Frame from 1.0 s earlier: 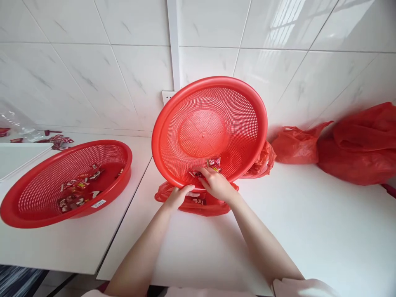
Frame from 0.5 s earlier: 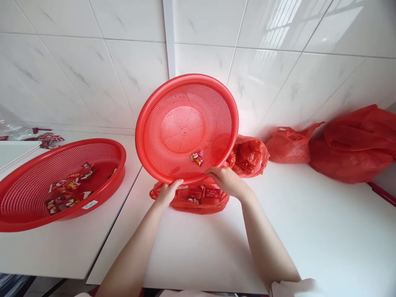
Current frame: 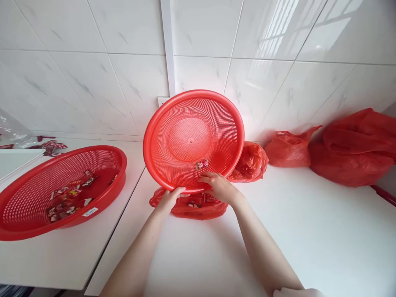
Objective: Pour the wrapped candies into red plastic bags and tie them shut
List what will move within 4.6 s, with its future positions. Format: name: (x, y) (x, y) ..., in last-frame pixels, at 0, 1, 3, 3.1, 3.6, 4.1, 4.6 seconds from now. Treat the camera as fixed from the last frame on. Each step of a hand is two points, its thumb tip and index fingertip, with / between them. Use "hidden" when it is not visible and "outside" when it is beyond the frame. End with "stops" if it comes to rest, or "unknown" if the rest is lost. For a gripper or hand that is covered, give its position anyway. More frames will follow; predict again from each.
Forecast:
red plastic colander basket: (194, 141) (194, 141) (194, 139) (193, 139) (181, 135) (223, 101) (300, 68)
red plastic colander basket: (63, 192) (63, 192) (63, 192) (63, 192) (63, 192) (61, 193) (128, 167)
pink wrapped candy: (202, 165) (202, 165) (207, 184) hidden hidden hidden hidden
left hand: (185, 186)/(186, 186) (187, 186)/(188, 184) (185, 185)/(185, 184) (185, 186)/(185, 183) (179, 182)/(186, 182) (93, 216)/(61, 218) (130, 188)/(114, 186)
right hand: (207, 189)/(197, 182) (211, 174)/(208, 179) (205, 177)/(205, 187) (205, 179)/(203, 186) (218, 174)/(214, 164) (251, 162)/(263, 151) (291, 162)/(321, 151)

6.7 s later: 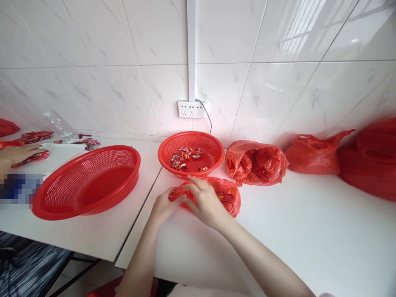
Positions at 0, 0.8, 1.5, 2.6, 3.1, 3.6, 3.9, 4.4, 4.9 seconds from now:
red plastic bag: (213, 196) (218, 184) (211, 187) (198, 183) (210, 178) (214, 181) (212, 177) (216, 183) (213, 188)
right hand: (186, 202)/(182, 190) (251, 165)/(246, 164) (237, 200)/(230, 192) (220, 174)/(215, 173) (215, 174)/(211, 171) (223, 168)/(218, 162) (225, 159)/(220, 165) (218, 175)/(214, 173) (223, 169)/(218, 160)

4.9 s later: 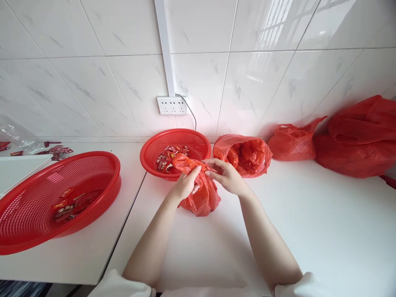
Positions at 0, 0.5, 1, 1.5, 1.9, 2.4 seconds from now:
red plastic bag: (200, 191) (195, 193) (196, 177) (202, 189) (201, 187) (201, 193)
left hand: (201, 166)/(205, 169) (187, 163)/(206, 168) (186, 158)/(196, 153) (203, 184)/(202, 177) (200, 175)/(200, 174) (203, 173)/(204, 173)
right hand: (208, 171)/(203, 161) (218, 161)/(216, 162) (221, 183)/(219, 185) (206, 181)/(200, 162) (205, 178)/(200, 163) (207, 175)/(205, 175)

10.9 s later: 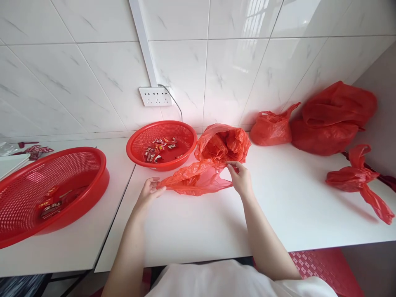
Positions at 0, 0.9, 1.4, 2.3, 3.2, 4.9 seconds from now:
red plastic bag: (195, 179) (192, 190) (189, 190) (183, 195) stops
left hand: (165, 187)/(161, 179) (176, 189)/(177, 186) (178, 191)/(173, 194) (169, 204)/(171, 194) (156, 161)/(166, 165) unknown
right hand: (229, 165)/(226, 164) (212, 194)/(211, 189) (213, 184)/(213, 184) (211, 190)/(209, 190) (186, 173)/(180, 164) (189, 173)/(188, 174)

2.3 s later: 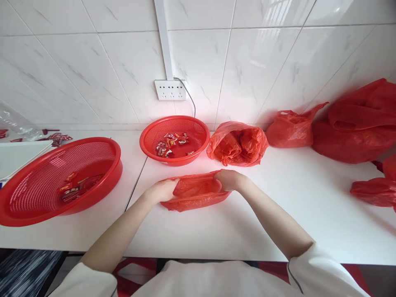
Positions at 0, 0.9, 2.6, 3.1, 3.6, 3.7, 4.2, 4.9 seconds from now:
red plastic colander basket: (175, 140) (175, 140) hidden (202, 131) (189, 125) (175, 122) (186, 124) (193, 129)
dark red and white wrapped candy: hidden hidden (202, 169) (205, 187) stops
maroon candy with white lettering: hidden hidden (201, 146) (201, 146) (200, 152) (203, 158) (192, 179) (192, 179)
left hand: (180, 198)/(182, 188) (168, 154)/(177, 159) unknown
right hand: (222, 188)/(220, 187) (199, 169)/(193, 159) (202, 169)/(200, 169) (195, 168)/(189, 158) (206, 151)/(208, 153) (206, 153)/(208, 154) (196, 164)/(190, 159) (208, 149)/(205, 151)

